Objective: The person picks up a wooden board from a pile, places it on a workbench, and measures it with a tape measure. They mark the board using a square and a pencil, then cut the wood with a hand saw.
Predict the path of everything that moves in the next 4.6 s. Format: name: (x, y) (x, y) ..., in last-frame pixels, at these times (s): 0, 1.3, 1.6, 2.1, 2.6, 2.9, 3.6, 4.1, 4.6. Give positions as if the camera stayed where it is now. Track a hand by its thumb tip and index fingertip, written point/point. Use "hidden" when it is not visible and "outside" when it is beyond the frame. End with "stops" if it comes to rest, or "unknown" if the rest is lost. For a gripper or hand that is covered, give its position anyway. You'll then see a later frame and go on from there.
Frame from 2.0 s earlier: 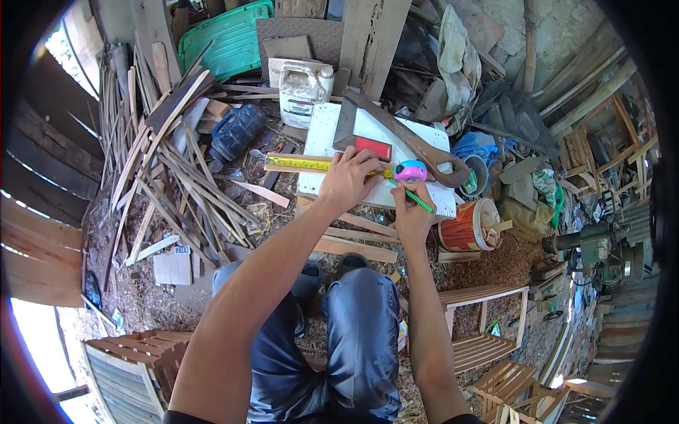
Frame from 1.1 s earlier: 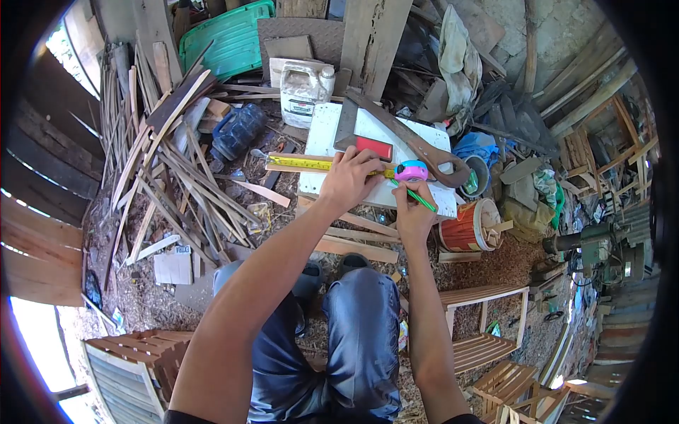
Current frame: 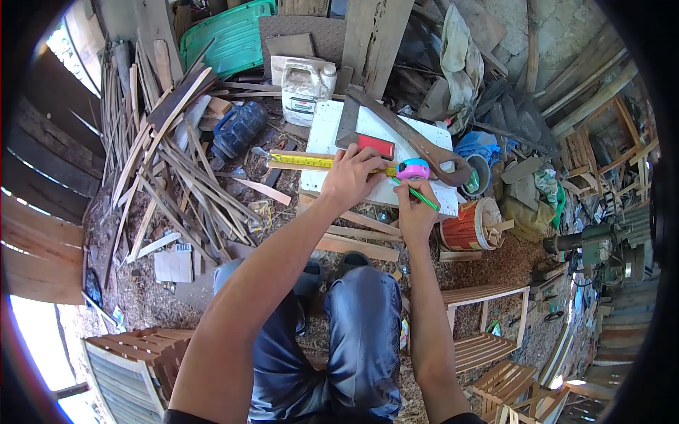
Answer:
pink tape measure: (413, 170) (408, 168) (405, 170) (410, 170) (401, 154) (360, 124) (322, 109) (328, 115) (333, 118)
green pencil: (417, 195) (405, 163) (403, 162) (406, 171) (404, 156) (372, 114) (373, 81) (366, 103) (368, 127)
left hand: (382, 178)/(380, 168) (379, 177)/(377, 166) (319, 139)/(314, 126) (276, 153)/(276, 157) (305, 127)/(303, 125) (345, 106)/(348, 114) (317, 100)/(308, 107) (329, 113)/(320, 105) (342, 127)/(342, 109)
right hand: (402, 183)/(405, 186) (395, 171)/(418, 160) (396, 171)/(421, 158) (398, 173)/(421, 165) (395, 161)/(418, 139) (357, 124)/(374, 104) (365, 93)/(368, 96) (375, 113)/(374, 102) (384, 129)/(374, 121)

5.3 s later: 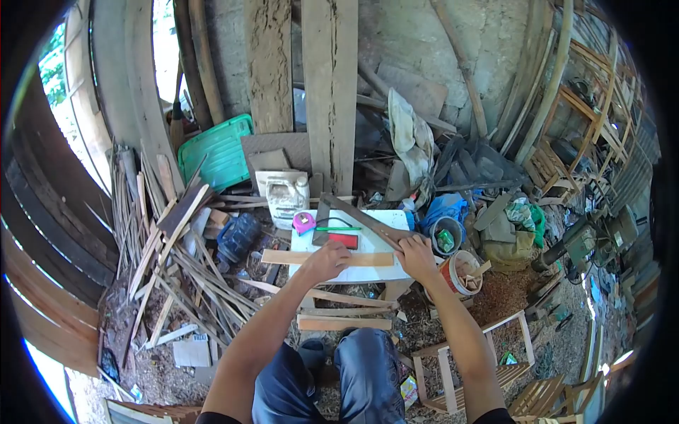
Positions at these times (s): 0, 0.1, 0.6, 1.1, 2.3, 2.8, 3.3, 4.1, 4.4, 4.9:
short light wooden board: (329, 259) (331, 260) (352, 267) (356, 269) stops
green pencil: (337, 228) (337, 228) (337, 228) (337, 228) (337, 228) (334, 227) (374, 203) (384, 253) (411, 254) (421, 258)
try square with red handle: (329, 235) (329, 235) (329, 235) (329, 235) (330, 235) (332, 234) (338, 220) (348, 259) (346, 262) (352, 260)
rusty hand saw: (380, 228) (384, 229) (419, 238) (387, 225) (378, 220) (388, 226) stops
left hand: (346, 266)/(348, 257) (348, 267)/(350, 257) (372, 272)/(375, 259) (360, 252)/(362, 246) (327, 236)/(328, 222) (342, 249)/(345, 234) (340, 237)/(343, 216) (330, 277)/(327, 257) (326, 281)/(332, 255) (354, 280)/(356, 258)
right hand: (396, 254)/(402, 247) (401, 253)/(407, 247) (424, 262)/(431, 256) (404, 252)/(409, 245) (382, 230)/(384, 223) (354, 230)/(349, 227) (380, 219)/(385, 215) (369, 264)/(367, 275) (403, 266)/(401, 266) (409, 270)/(416, 269)

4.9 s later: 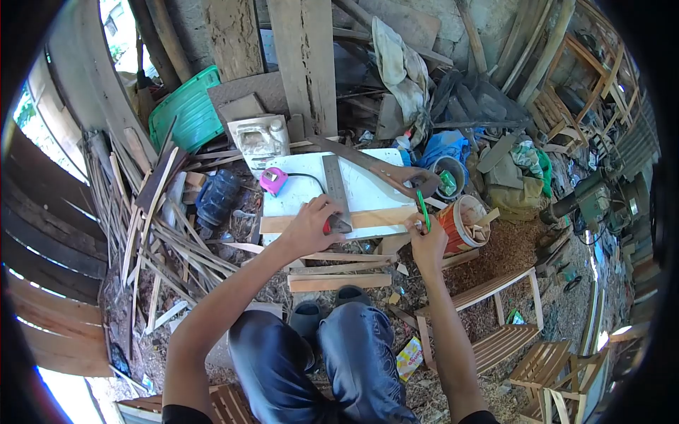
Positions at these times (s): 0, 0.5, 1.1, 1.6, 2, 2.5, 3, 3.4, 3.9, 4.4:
short light wooden board: (348, 220) (336, 227) (325, 211) (323, 217) stops
green pencil: (423, 210) (405, 209) (379, 210) (376, 217) stops
try square with red handle: (337, 214) (343, 223) (343, 231) (347, 226) stops
left hand: (341, 239)/(341, 211) (343, 251)/(347, 229) (334, 258)/(338, 237) (341, 252)/(344, 232) (345, 250)/(348, 224) stops
right hand: (408, 222)/(417, 221) (389, 225)/(411, 212) (371, 226)/(386, 210) (377, 226)/(376, 212) (377, 226)/(379, 210) (377, 227)/(378, 211) (376, 227)/(378, 210) (376, 227)/(379, 210) (377, 228)/(378, 211) (381, 222)/(379, 211)

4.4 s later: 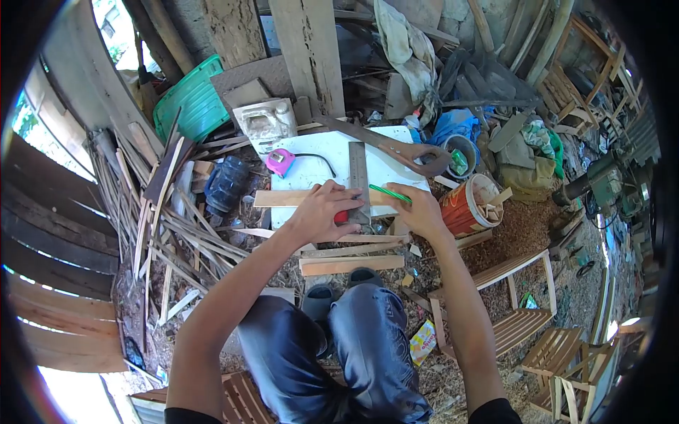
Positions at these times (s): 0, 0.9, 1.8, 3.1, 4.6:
short light wooden board: (331, 198) (313, 202) stops
green pencil: (390, 193) (400, 179) (397, 179) (394, 179) (387, 199)
left hand: (354, 228)/(360, 202) (354, 228)/(360, 201) (356, 230)/(359, 203) (355, 229)/(360, 201) (348, 229)/(344, 202)
right hand: (392, 200)/(390, 189) (384, 176)/(386, 184) (381, 176)/(384, 186) (379, 179)/(381, 190) (370, 197)/(368, 184)

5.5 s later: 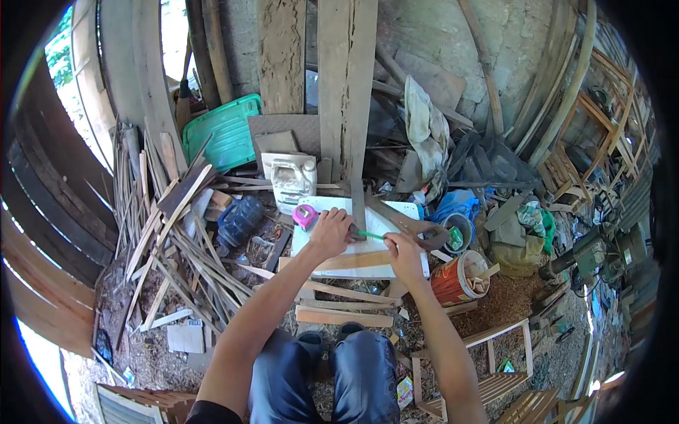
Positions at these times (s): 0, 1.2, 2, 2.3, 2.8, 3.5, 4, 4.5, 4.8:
short light wooden board: (348, 261) (349, 256) (387, 268) (394, 267) (400, 271) (392, 274) (400, 274) (395, 274) (394, 274)
green pencil: (371, 235) (339, 223) stops
rusty hand saw: (403, 222) (396, 217) (420, 227) (444, 248) (443, 284) (426, 295) stops
left hand: (351, 242)/(350, 223) (356, 250)/(357, 238) (394, 272)/(395, 257) (407, 273)/(404, 259) (409, 281)/(409, 265) (409, 274)/(408, 263) (409, 278)/(414, 275) stops
right hand: (387, 243)/(386, 238) (408, 224)/(412, 218) (438, 254)/(443, 245) (456, 274)/(462, 272) (458, 329)/(450, 336) (432, 330)/(424, 348) (431, 332)/(422, 349) stops

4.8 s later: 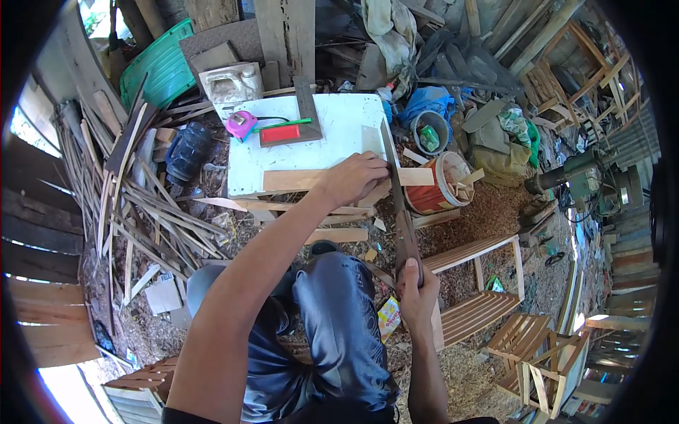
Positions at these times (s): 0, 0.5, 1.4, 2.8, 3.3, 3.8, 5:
rusty hand saw: (400, 208) (400, 201) (405, 236) (400, 186) (399, 232) (403, 211) (414, 225)
right hand: (411, 258)/(403, 283) (409, 244)/(401, 267) (411, 284)/(404, 299) (403, 226)/(398, 245) (402, 288)/(397, 302) (412, 255)/(404, 275) (428, 273)/(418, 294)

